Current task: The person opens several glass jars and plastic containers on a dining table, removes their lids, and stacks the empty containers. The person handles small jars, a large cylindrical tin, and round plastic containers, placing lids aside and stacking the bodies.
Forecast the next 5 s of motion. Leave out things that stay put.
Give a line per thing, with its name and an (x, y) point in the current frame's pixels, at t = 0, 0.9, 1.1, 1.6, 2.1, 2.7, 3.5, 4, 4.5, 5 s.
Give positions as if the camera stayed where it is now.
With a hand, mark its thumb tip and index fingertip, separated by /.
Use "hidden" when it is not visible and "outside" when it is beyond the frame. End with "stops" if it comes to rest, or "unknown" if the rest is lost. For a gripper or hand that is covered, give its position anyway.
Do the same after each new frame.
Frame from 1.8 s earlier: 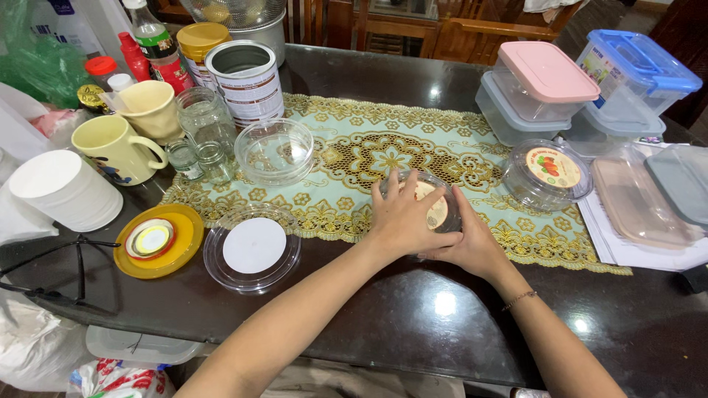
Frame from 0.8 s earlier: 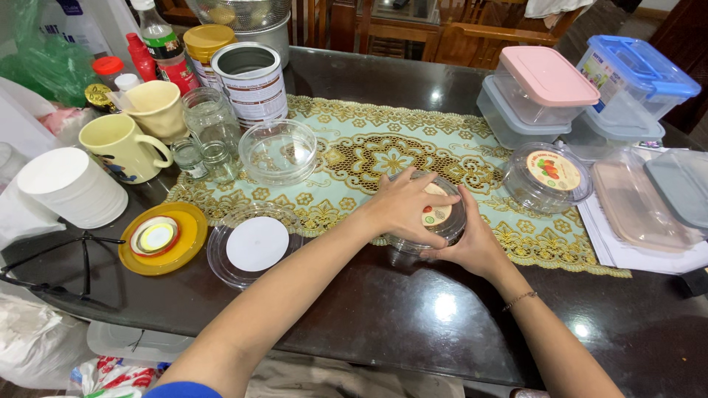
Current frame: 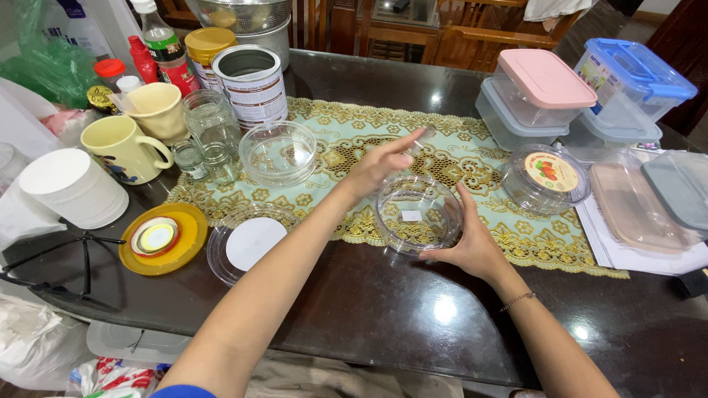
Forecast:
round clear lid with fruit label: (398, 155) (351, 167) (346, 177) (293, 232) (262, 238) stops
round clear plastic container body: (418, 217) (431, 203) (440, 190) (422, 181) (381, 172) (299, 126) (277, 136) stops
left hand: (412, 164)/(420, 130) (306, 140)/(353, 139) (307, 147)/(347, 151) (255, 216)/(267, 205) (227, 222)/(215, 206) (236, 231)/(226, 207) (241, 226)/(223, 199) (259, 205)/(244, 173) (289, 172)/(276, 144) (364, 170)/(356, 139)
right hand: (422, 260)/(460, 183) (441, 239)/(448, 208) (454, 225)/(459, 198) (440, 218)/(443, 187) (400, 204)/(400, 172) (308, 154)/(317, 121) (282, 169)/(299, 125) (296, 159)/(314, 107) (367, 157)/(373, 116) (458, 178)/(469, 137)

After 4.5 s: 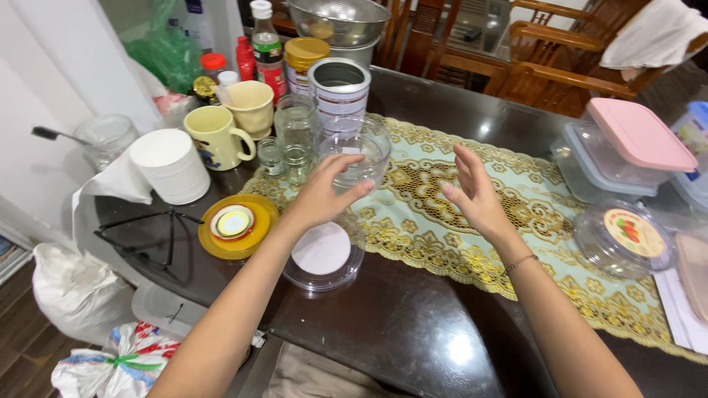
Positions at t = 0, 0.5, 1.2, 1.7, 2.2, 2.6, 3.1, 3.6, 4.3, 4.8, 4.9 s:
round clear lid with fruit label: (633, 232) (633, 232) (633, 232) (621, 228) (615, 226) (563, 226) (509, 219) (506, 217) (508, 222) (512, 225) (518, 224)
round clear plastic container body: (617, 245) (617, 245) (617, 245) (606, 245) (601, 243) (543, 235) (486, 221) (482, 221) (482, 222) stops
left hand: (369, 188)/(360, 159) (443, 200)/(439, 168) (532, 234)/(534, 209) (520, 231)/(521, 208) (514, 231)/(515, 212) (516, 244)/(501, 195) (486, 214)/(470, 178) (482, 208)/(476, 173) (481, 207)/(482, 174) stops
right hand: (443, 187)/(455, 148) (535, 226)/(554, 186) (644, 264)/(672, 233) (584, 232)/(646, 218) (578, 230)/(617, 212) (540, 242)/(562, 214) (488, 241)/(506, 183) (482, 243)/(498, 171) (489, 265)/(496, 179) (497, 264)/(501, 183) (504, 259)/(509, 179)

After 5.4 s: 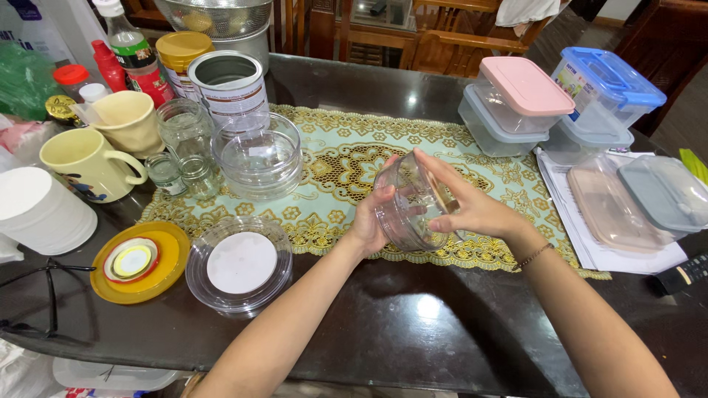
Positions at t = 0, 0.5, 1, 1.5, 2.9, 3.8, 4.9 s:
round clear lid with fruit label: (436, 197) (489, 177) (508, 195) (446, 184) (235, 262) stops
round clear plastic container body: (404, 205) (416, 204) (416, 195) (379, 219) (222, 217) (365, 197) (254, 137)
left hand: (392, 188)/(397, 157) (379, 185)/(403, 156) (375, 171)/(401, 165) (325, 195)/(362, 190) (147, 207)/(184, 197) (317, 221)/(313, 198) (192, 207)/(186, 186)
right hand: (428, 229)/(420, 154) (521, 180)/(486, 125) (572, 175)/(518, 159) (484, 174)/(467, 171) (291, 205)/(282, 210) (406, 185)/(388, 176) (289, 111)/(287, 117)

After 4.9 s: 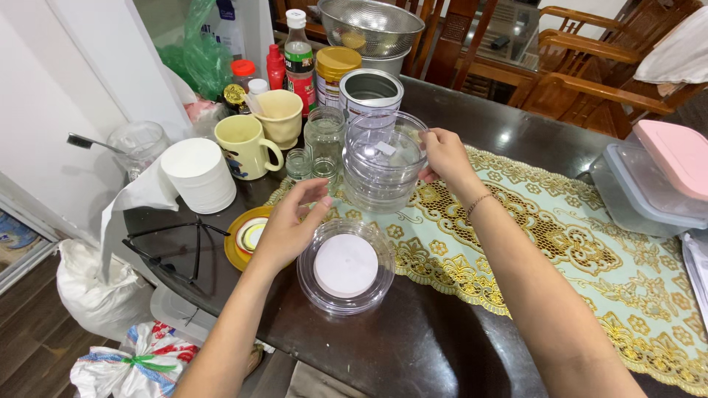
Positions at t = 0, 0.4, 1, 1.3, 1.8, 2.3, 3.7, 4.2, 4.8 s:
pink rectangular lid: (677, 157) (677, 157) (677, 157) (677, 157) (677, 157) (677, 157) outside (557, 273) (532, 269)
clear rectangular plastic container body: (655, 182) (655, 182) (655, 182) (655, 182) (655, 182) (655, 182) (682, 183) (543, 296) (523, 293)
left hand: (329, 203)/(326, 183) (341, 198)/(340, 179) (407, 205)/(392, 162) (479, 211)/(470, 173) (594, 217)/(585, 192) (592, 215)/(589, 192) (595, 200)/(585, 175) (614, 290)/(617, 239) (583, 314)/(583, 264)
right hand: (425, 135)/(418, 139) (423, 136)/(418, 143) (511, 146)/(505, 144) (623, 178)/(612, 170) outside (671, 204)/outside (689, 218)/outside (564, 340)/(599, 292) (619, 273)/(601, 271)

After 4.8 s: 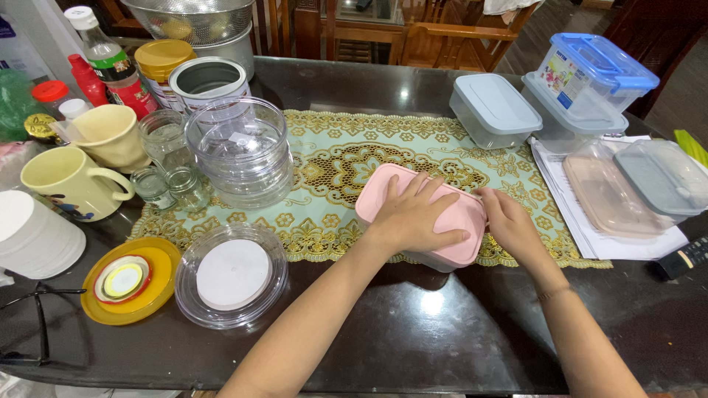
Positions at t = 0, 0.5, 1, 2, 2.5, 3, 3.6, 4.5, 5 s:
pink rectangular lid: (420, 213) (418, 216) (412, 215) (417, 195) stops
clear rectangular plastic container body: (419, 238) (416, 239) (411, 235) (414, 219) (414, 219) (413, 220) (415, 218) (417, 224) (418, 225)
left hand: (464, 240)/(455, 195) (448, 249)/(456, 203) (430, 291)/(455, 220) (417, 249)/(450, 204) (422, 246)/(455, 198) (432, 256)/(431, 223) (449, 250)/(434, 215) (410, 241)/(426, 211) (418, 238)/(426, 211)
right hand: (484, 192)/(474, 195) (467, 204)/(481, 216) (468, 232)/(462, 242) (403, 257)/(457, 196) (405, 254)/(438, 206) (408, 260)/(469, 200) (406, 255)/(471, 194) (408, 252)/(463, 191) (411, 253)/(461, 193)

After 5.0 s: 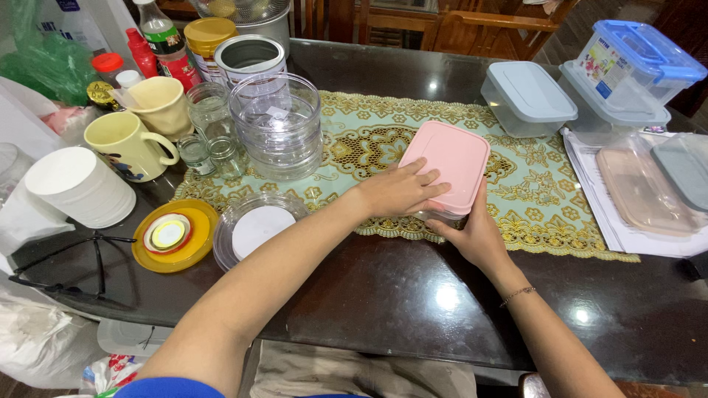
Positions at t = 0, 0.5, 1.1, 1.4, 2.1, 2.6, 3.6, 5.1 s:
left hand: (437, 211)/(447, 186) (419, 215)/(426, 192) (417, 221)/(424, 199) (427, 203)/(431, 187) (467, 211)/(444, 193) (469, 212)/(451, 188) (424, 199)/(406, 182) (403, 197)/(415, 179)
right hand: (429, 224)/(483, 169) (429, 225)/(482, 170) (428, 224)/(479, 167) (426, 229)/(476, 169) (428, 229)/(482, 172) (430, 226)/(471, 189) (437, 220)/(467, 202) (431, 220)/(467, 167)

